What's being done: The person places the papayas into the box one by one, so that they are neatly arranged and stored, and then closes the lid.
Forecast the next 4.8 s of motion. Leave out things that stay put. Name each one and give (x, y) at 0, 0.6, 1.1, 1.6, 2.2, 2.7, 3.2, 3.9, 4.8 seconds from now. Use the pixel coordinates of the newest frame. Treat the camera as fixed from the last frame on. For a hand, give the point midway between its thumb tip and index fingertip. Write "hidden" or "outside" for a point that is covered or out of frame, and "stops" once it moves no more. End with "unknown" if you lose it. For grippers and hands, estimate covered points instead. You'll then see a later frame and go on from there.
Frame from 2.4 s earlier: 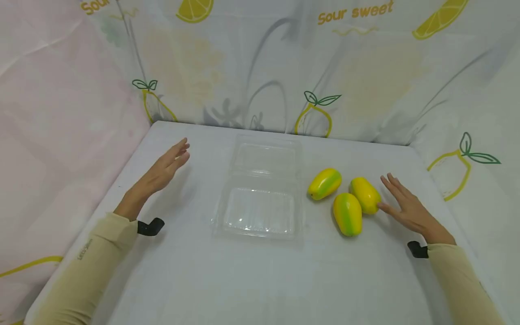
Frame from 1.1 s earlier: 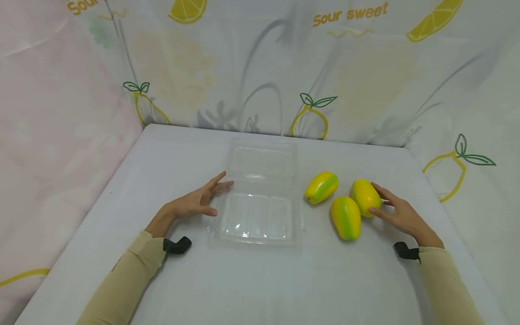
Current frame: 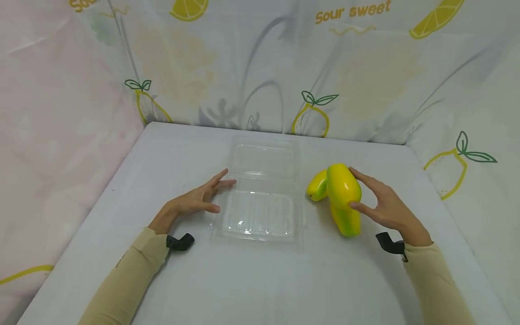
yellow-green papaya: (344, 187) (304, 201) (290, 206) (286, 210) stops
right hand: (345, 188) (306, 203) (290, 206) (284, 209) (283, 210) (283, 210) (284, 209) (287, 206) (341, 203)

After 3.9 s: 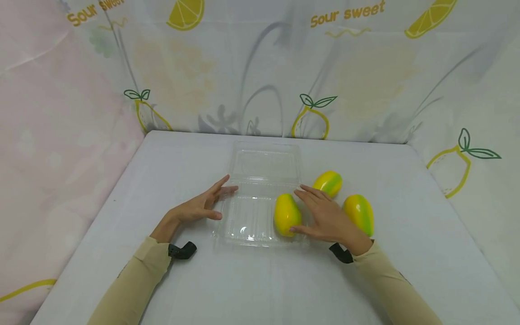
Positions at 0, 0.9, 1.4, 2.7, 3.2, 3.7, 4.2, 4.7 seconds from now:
yellow-green papaya: (358, 214) (358, 214) (355, 213) (350, 209) (338, 199) (304, 182) (294, 176) (275, 190)
right hand: (288, 210) (343, 206) (349, 217) (354, 214) (345, 203) (311, 188) (295, 185) (279, 195)

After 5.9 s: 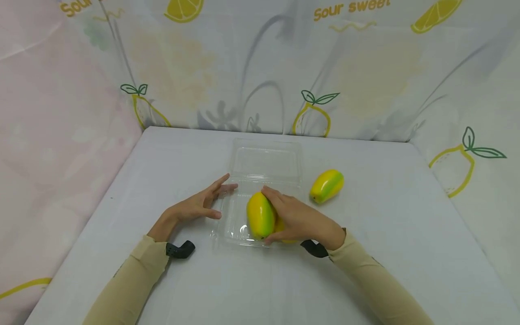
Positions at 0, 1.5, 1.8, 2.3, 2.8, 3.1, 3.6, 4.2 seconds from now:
yellow-green papaya: (261, 215) (259, 217) (258, 215) (259, 215) (239, 212) stops

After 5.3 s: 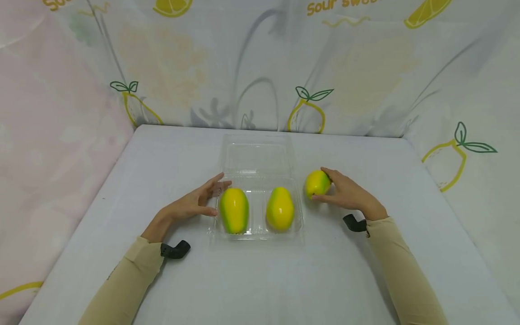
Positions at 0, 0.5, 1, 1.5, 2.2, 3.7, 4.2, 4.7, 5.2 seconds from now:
yellow-green papaya: (318, 184) (321, 179) (318, 180) (305, 181) (264, 203) (259, 201) stops
right hand: (315, 183) (317, 178) (314, 181) (299, 183) (259, 205) (251, 203) stops

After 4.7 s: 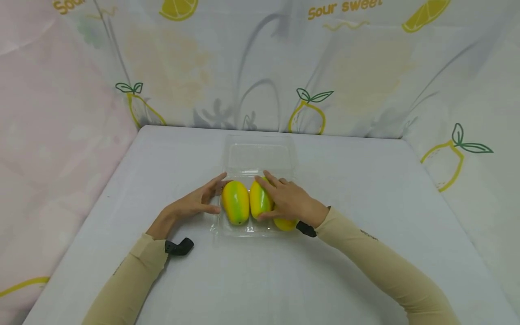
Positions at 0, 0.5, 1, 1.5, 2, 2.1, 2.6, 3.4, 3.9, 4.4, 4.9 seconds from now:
left hand: (220, 192) (220, 192) (219, 192) (219, 189) (218, 190) (218, 189) (219, 182) stops

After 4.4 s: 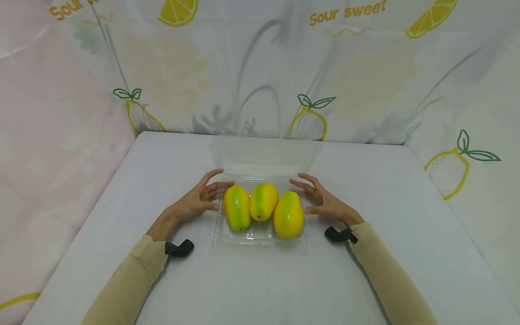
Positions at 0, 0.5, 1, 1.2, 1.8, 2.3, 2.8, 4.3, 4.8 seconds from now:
yellow-green papaya: (288, 215) (288, 215) (288, 215) (288, 215) (289, 210) (289, 209) (290, 207) (292, 201) (290, 196)
yellow-green papaya: (236, 208) (236, 208) (236, 208) (236, 208) (238, 203) (239, 201) (240, 199) (243, 194) (243, 191)
yellow-green papaya: (263, 201) (263, 201) (263, 201) (263, 201) (264, 198) (265, 196) (266, 195) (268, 190) (268, 187)
clear plastic clamshell box: (261, 198) (261, 208) (262, 209) (263, 209) (262, 206) (263, 203) (263, 203) (266, 196) (266, 193)
left hand: (217, 188) (216, 187) (214, 183) (219, 192) (218, 187) (219, 188) (218, 196) (219, 201) (220, 200)
right hand: (296, 193) (299, 196) (301, 189) (299, 195) (298, 191) (298, 191) (296, 197) (302, 205) (303, 202)

